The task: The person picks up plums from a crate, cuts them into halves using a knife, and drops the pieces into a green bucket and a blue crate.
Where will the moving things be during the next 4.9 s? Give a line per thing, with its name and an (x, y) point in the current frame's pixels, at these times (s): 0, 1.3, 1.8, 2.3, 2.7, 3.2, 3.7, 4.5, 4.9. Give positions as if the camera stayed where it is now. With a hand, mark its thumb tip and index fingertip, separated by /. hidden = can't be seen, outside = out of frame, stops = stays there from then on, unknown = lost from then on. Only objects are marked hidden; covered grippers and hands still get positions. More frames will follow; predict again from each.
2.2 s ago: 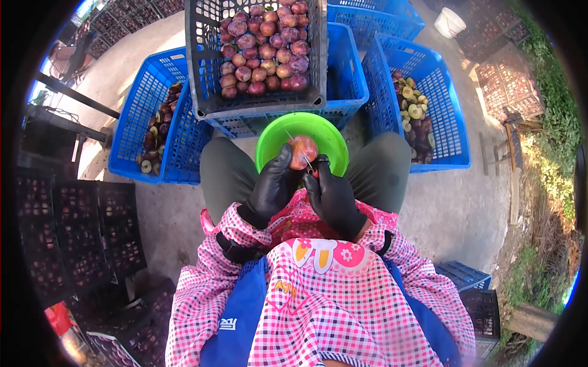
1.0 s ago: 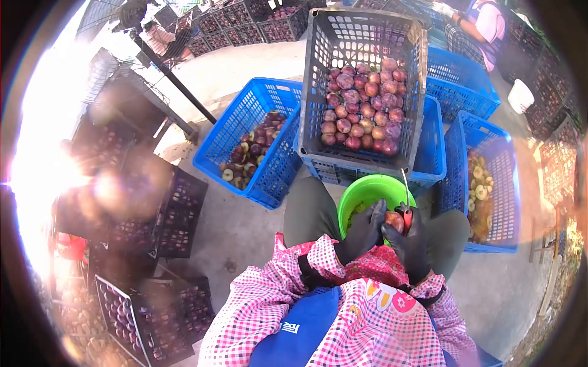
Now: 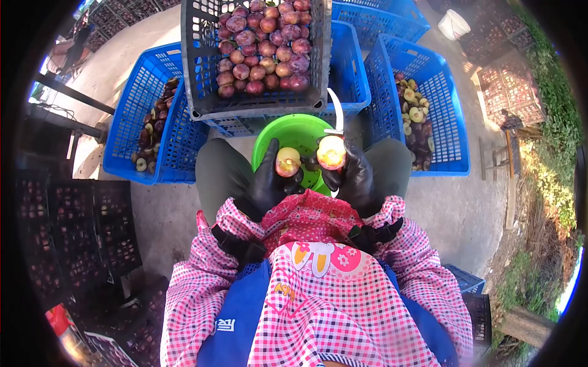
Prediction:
red-handled curved knife: (339, 124) (339, 101) (304, 156) (300, 165) (302, 164) (325, 176) (302, 169) (300, 165) (306, 165)
red-purple plum: hidden (300, 136) (274, 166) (285, 174) (289, 174) (282, 158) (288, 157) (301, 164) (300, 158)
left hand: (275, 143)/(300, 156) (294, 143)/(301, 109) (248, 153)/(284, 151) (260, 156)/(295, 163) (269, 159)/(302, 176) (275, 162)/(291, 143) (283, 164)/(290, 138) (284, 156)/(304, 147) (296, 160)/(303, 142)
right hand: (347, 144)/(322, 145) (329, 126)/(323, 117) (308, 176)/(306, 172) (306, 185)/(312, 181) (304, 184)/(314, 181) (329, 181)/(320, 205) (307, 189)/(314, 184) (302, 185)/(310, 173) (307, 187)/(312, 175)

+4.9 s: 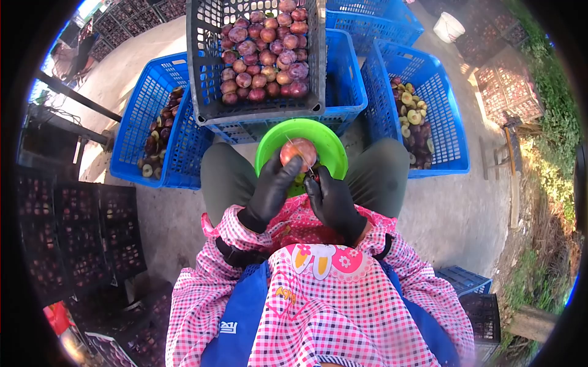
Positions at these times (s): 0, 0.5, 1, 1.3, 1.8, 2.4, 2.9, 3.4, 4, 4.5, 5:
red-handled curved knife: (305, 162) (307, 162) (327, 154) (314, 139) (303, 155) (325, 124) (410, 82) (418, 112) (390, 98) (300, 153) (305, 158)
red-purple plum: (299, 155) (300, 155) (292, 149) (305, 165) (312, 174) (307, 162) (403, 114) hidden hidden hidden hidden
large dusty purple plum: (299, 71) (299, 71) (299, 71) (299, 71) (299, 71) (299, 71) (299, 71) (299, 71) (289, 87) (290, 167) (295, 165)
left hand: (294, 156)/(302, 141) (301, 162)/(297, 137) (298, 159)/(287, 129) (287, 151)/(310, 153) (307, 167)/(319, 165) (289, 143)/(315, 147) (194, 119)/(200, 123) (302, 87)/(301, 78) (284, 77)/(292, 76) (267, 148)/(298, 150) (285, 160)/(289, 150)
right hand: (306, 183)/(311, 172) (307, 183)/(312, 176) (324, 176)/(319, 180) (299, 175)/(312, 149) (295, 192)/(311, 165) (318, 160)/(311, 145) (394, 114)/(401, 104) (411, 120)/(413, 122) (387, 113)/(381, 109) (304, 174)/(316, 169) (304, 179)/(315, 179)

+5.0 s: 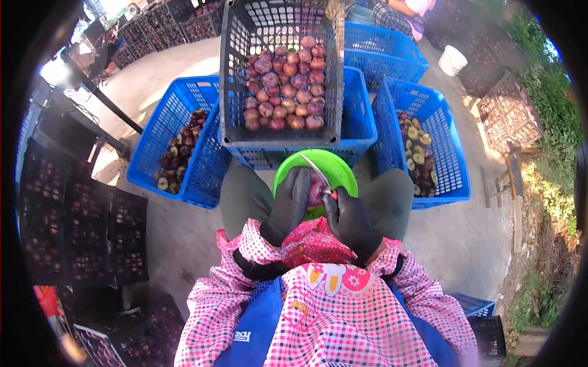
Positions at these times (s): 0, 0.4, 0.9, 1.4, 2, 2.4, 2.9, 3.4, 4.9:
red-handled curved knife: (324, 181) (353, 161) (352, 161) (324, 188) (324, 186) (322, 191) (329, 192) (328, 186) (337, 174)
large dusty purple plum: (313, 188) (305, 193) (317, 174) (314, 176) (318, 179) (319, 182) (322, 180) (321, 175) (330, 198)
left hand: (306, 182)/(310, 174) (305, 163)/(322, 178) (312, 170)/(320, 161) (312, 179)/(312, 165) (320, 186)/(313, 164) (309, 171)/(322, 171) (313, 176)/(328, 175) (326, 182)/(320, 162) (316, 178)/(336, 183)
right hand: (323, 199)/(332, 200) (350, 179)/(339, 192) (342, 179)/(339, 178) (326, 204)/(332, 201) (323, 202)/(325, 199) (323, 206)/(326, 201) (327, 205)/(327, 193) (327, 203)/(325, 198) (318, 206)/(339, 184)

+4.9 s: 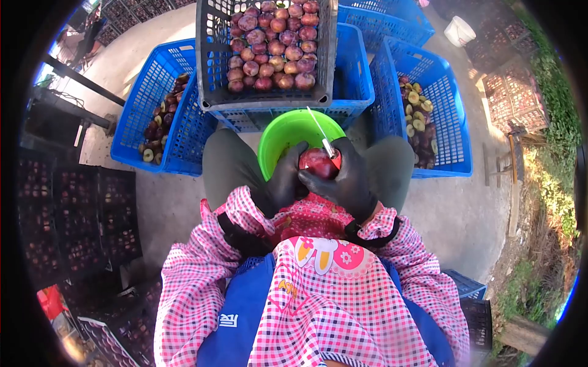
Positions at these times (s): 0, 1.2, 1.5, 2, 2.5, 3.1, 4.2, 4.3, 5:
red-handled curved knife: (325, 139) (417, 75) (438, 89) (430, 95) (321, 112) (302, 148) (304, 147) stops
large dusty purple plum: (318, 166) (402, 99) hidden hidden hidden hidden hidden hidden hidden
red-orange plum: hidden hidden hidden hidden (289, 111) (290, 136) (297, 136) stops
left hand: (302, 143)/(325, 149) (184, 108)/(216, 105) (238, 62)/(234, 52) (288, 84)/(289, 78) (271, 101)/(297, 107) (274, 129)/(295, 124) (290, 132)/(299, 126) (269, 133)/(299, 137) (288, 143)/(304, 138)
right hand: (302, 176)/(327, 151) (402, 99)/(406, 91) (424, 98)/(425, 94) (420, 109)/(417, 103) (325, 128)/(323, 126) (302, 165)/(312, 162) stops

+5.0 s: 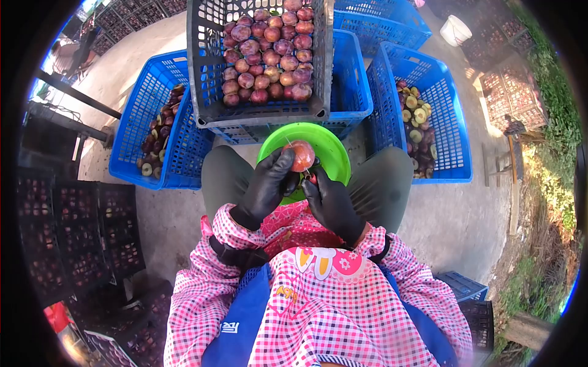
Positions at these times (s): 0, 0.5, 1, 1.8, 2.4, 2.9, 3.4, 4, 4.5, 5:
red-handled curved knife: (306, 171) (305, 165) (340, 137) (303, 183) (304, 157) (432, 111) (402, 94) (312, 150) (301, 167) (314, 160)
red-orange plum: (300, 156) (296, 156) (302, 162) (316, 194) (300, 194) hidden hidden hidden hidden hidden
left hand: (286, 165)/(302, 157) (302, 163)/(298, 141) (292, 157)/(308, 159) (307, 171)/(324, 187) (293, 158)/(320, 173) (265, 75)/(255, 67) (312, 69)/(304, 67) (263, 157)/(288, 152) (276, 165)/(300, 163) (282, 158)/(283, 139)
right hand: (304, 186)/(309, 180) (304, 181)/(305, 182) (322, 168)/(331, 153) (308, 209)/(312, 184) (301, 181)/(301, 170) (422, 117)/(426, 114) (396, 113)/(391, 108) (316, 167)/(311, 169) (303, 185)/(314, 180) (314, 179)/(316, 173)

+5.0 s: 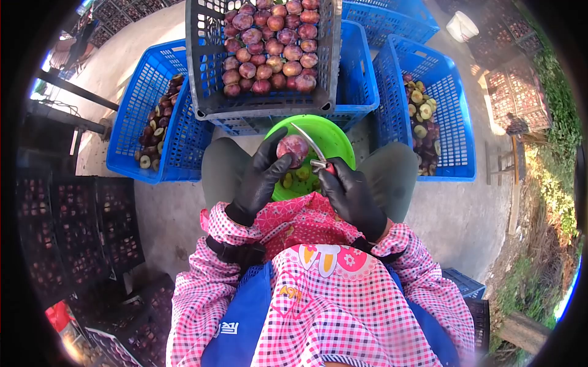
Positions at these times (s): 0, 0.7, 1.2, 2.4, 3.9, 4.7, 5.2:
red-handled curved knife: (320, 156) (306, 167) (308, 163) (316, 139) (448, 111) (441, 95) (314, 159)
dusty pink-purple plum: (292, 150) (298, 155) (302, 153) (305, 165) hidden hidden hidden
pinkish-red plum: (305, 83) (305, 83) (305, 83) (305, 83) (305, 83) (310, 66) (294, 169)
left hand: (287, 154)/(288, 133) (294, 161)/(295, 145) (295, 155)/(300, 140) (284, 148)/(311, 152) (293, 92)/(301, 74) (312, 75)/(318, 63) (266, 158)/(300, 153)
right hand: (319, 176)/(321, 170) (304, 182)/(311, 174) (306, 180)/(312, 173) (300, 174)/(315, 146) (439, 120)/(438, 114) (437, 117)/(427, 110) (316, 180)/(323, 180)

